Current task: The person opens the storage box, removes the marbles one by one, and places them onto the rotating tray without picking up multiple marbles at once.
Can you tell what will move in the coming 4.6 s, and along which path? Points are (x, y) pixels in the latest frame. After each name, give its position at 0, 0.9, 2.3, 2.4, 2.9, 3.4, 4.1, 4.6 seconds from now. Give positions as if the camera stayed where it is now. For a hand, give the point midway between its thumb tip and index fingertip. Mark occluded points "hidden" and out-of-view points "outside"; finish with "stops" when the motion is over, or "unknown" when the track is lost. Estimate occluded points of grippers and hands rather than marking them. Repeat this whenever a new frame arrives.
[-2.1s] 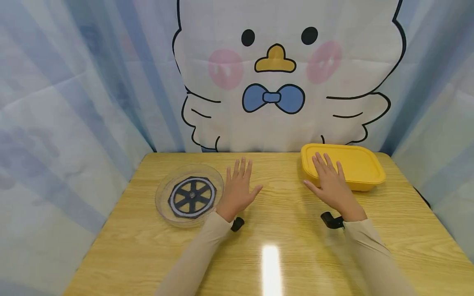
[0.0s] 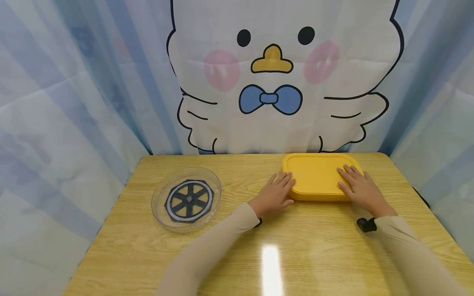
yellow storage box: (323, 187) (300, 196) (281, 203) (279, 203) (278, 198) (276, 200) (276, 199) hidden
yellow box lid: (322, 173) (299, 184) (281, 195) (278, 195) (277, 190) (275, 190) (274, 190) (272, 189)
left hand: (295, 190) (283, 192) (297, 226) (298, 225) (297, 216) (263, 207) (256, 208) unknown
right hand: (338, 176) (317, 183) (305, 170) (301, 169) (292, 188) (278, 206) (264, 214) (263, 217)

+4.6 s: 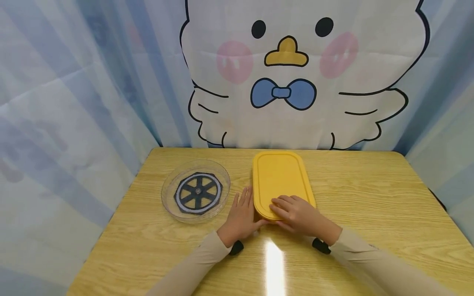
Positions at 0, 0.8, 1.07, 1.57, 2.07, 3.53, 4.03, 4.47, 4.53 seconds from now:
yellow box lid: (282, 185) (283, 184) (283, 183) (282, 183) (291, 165) hidden (347, 191) stops
right hand: (273, 213) (275, 214) (275, 213) (274, 212) (298, 186) unknown

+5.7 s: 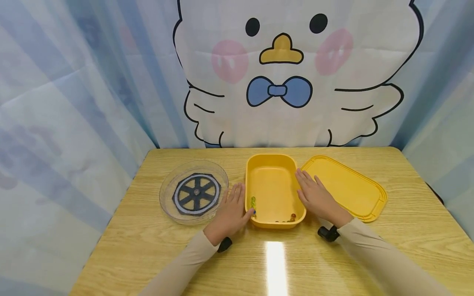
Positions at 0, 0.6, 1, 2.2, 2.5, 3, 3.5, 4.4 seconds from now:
amber marble: (293, 215) (293, 215) (293, 215) (291, 215) (289, 214) (287, 205) (287, 206) (247, 171)

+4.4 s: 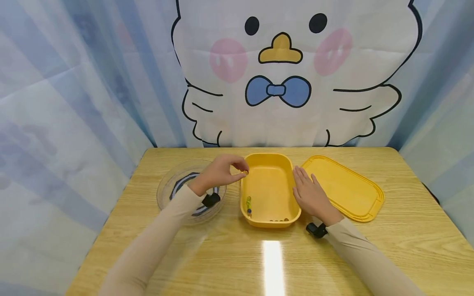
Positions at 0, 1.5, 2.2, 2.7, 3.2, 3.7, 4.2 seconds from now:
amber marble: (246, 172) (208, 175) stops
left hand: (249, 174) (211, 174) (212, 166) (252, 172) (286, 202) (289, 214) (287, 220)

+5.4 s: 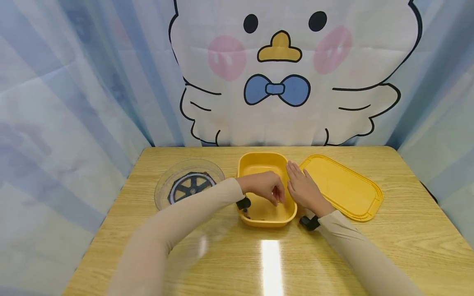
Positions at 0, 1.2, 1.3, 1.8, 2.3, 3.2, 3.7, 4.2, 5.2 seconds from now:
amber marble: (277, 203) (213, 176) (212, 176) (218, 183) stops
left hand: (280, 203) (216, 175) (215, 176) (221, 182) (223, 183) (227, 170) (270, 186) (280, 206) (279, 218)

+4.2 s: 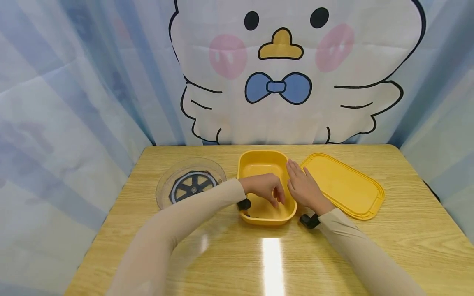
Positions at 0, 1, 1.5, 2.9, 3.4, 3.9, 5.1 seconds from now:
left hand: (282, 204) (280, 216) (272, 216) (243, 186) (223, 182) (174, 173) (168, 180)

